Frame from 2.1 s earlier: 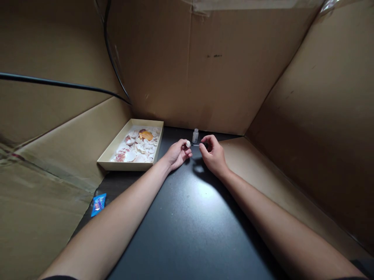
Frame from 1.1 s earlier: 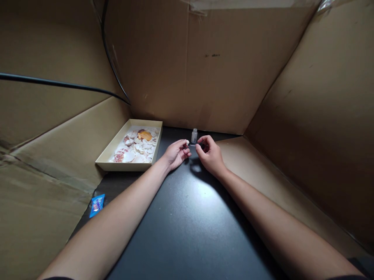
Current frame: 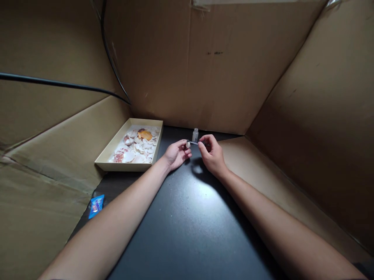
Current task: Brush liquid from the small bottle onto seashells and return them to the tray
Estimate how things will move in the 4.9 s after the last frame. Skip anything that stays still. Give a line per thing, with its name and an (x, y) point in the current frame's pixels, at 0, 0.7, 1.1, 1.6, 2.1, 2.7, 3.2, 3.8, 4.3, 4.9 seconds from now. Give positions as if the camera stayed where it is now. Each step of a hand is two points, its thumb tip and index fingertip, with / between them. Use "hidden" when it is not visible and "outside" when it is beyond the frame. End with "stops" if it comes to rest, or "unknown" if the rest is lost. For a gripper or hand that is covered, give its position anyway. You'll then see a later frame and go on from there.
right hand: (199, 144)/(200, 143) (199, 143)/(200, 143) (198, 144)/(199, 144) (197, 145)/(199, 144) (197, 145)/(199, 145) (197, 146)/(199, 145) (197, 145)/(198, 145) (198, 146)/(197, 146) (201, 142)/(198, 145) (197, 144)/(193, 143)

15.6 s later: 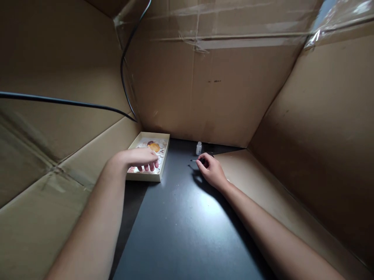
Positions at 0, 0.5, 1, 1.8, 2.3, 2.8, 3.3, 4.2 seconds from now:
small white seashell: hidden hidden hidden hidden hidden (188, 157) (184, 163) (188, 165)
black bottle cap with brush: (199, 160) (199, 160) (198, 160) (198, 160) (199, 161) (200, 158) (202, 159) (203, 170)
left hand: (159, 163)/(157, 169) (159, 156)/(160, 162) (156, 158)/(156, 160) (153, 169)/(157, 160) (153, 160)/(154, 158) (190, 157)/(191, 158) (185, 165)/(185, 160) (189, 165)/(185, 163)
right hand: (197, 161)/(198, 162) (197, 161)/(198, 162) (197, 161)/(198, 162) (197, 161)/(198, 162) (197, 161)/(198, 162) (199, 160)/(198, 161) (201, 158)/(201, 159) (201, 171)/(200, 169)

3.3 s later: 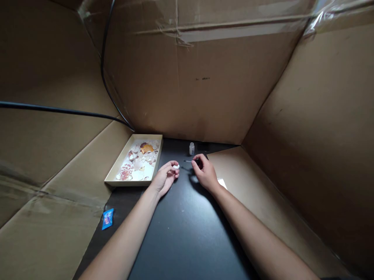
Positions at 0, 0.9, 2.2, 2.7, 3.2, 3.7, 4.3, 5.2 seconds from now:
black bottle cap with brush: (193, 162) (194, 174) (193, 173) (190, 175) (193, 173) (195, 170) (190, 174) (192, 175)
right hand: (192, 162)/(193, 162) (192, 175)/(192, 173) (193, 176)/(191, 168) (192, 179)/(189, 174) (195, 177)/(191, 173) (197, 177)/(192, 171) (193, 178)/(189, 173) (192, 179)/(191, 173)

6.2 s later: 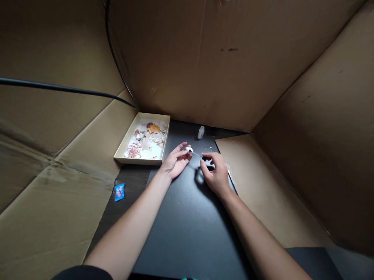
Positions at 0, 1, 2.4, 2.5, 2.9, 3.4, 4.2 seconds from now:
left hand: (188, 152)/(186, 144) (189, 149)/(189, 147) (192, 149)/(190, 150) stops

